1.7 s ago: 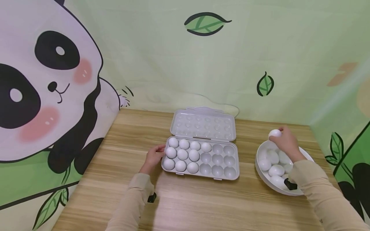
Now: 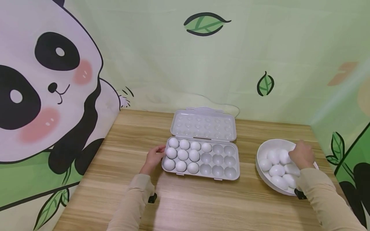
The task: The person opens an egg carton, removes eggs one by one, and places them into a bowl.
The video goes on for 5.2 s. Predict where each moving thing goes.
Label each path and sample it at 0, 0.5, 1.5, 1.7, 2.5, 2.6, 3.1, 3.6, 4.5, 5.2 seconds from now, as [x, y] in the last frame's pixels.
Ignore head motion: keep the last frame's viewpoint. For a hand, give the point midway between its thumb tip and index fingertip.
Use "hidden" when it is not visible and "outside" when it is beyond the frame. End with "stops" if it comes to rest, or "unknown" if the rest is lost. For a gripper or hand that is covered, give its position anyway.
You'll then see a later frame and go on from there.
white egg: [293, 149] [292, 151] [290, 155] [289, 155] stops
right hand: [285, 149] [283, 151] [279, 153] [279, 153] [276, 156] [276, 155] [250, 134] [214, 140] [201, 145] [202, 142]

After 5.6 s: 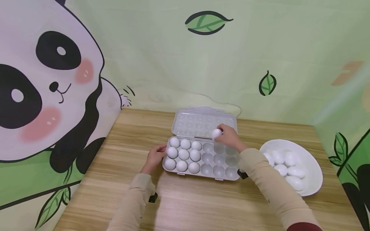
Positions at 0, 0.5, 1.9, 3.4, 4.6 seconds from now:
white egg: [217, 134] [241, 128] [286, 145] [282, 151] hidden
right hand: [212, 133] [234, 126] [274, 144] [273, 150] [246, 132]

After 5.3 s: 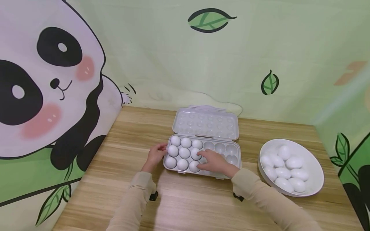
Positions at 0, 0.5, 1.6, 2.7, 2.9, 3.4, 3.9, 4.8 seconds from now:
white egg: [194, 167] [193, 166] [199, 155] [264, 136] [273, 138] [280, 145] [276, 147] [274, 150]
right hand: [194, 157] [188, 162] [196, 152] [256, 131] [263, 134] [269, 140] [266, 142] [264, 146]

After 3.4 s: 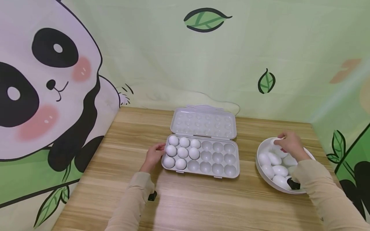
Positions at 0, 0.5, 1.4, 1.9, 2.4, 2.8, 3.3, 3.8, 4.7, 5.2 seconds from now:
white egg: [277, 143] [273, 146] [272, 149] stops
white egg: [194, 153] [194, 153] [194, 153] [194, 153] [194, 153] [194, 153] [194, 153] [193, 154] [195, 149] [206, 141]
right hand: [267, 139] [263, 141] [262, 144] [260, 146] [259, 142] [231, 135] [197, 148] [189, 151] [190, 146] [200, 137]

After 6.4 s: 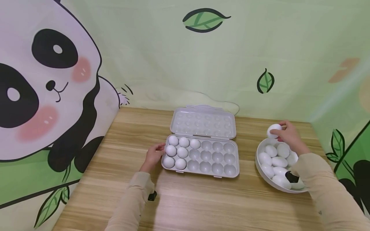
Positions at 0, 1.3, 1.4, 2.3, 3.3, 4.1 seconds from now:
white egg: [274, 132] [295, 146] [294, 146] [292, 147] [290, 151] [289, 153]
right hand: [265, 126] [284, 142] [284, 142] [282, 144] [279, 150] unknown

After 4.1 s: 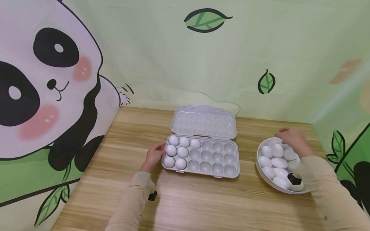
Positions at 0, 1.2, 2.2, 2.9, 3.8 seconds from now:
white egg: [195, 144] [195, 144] [194, 144] [206, 134] [254, 129]

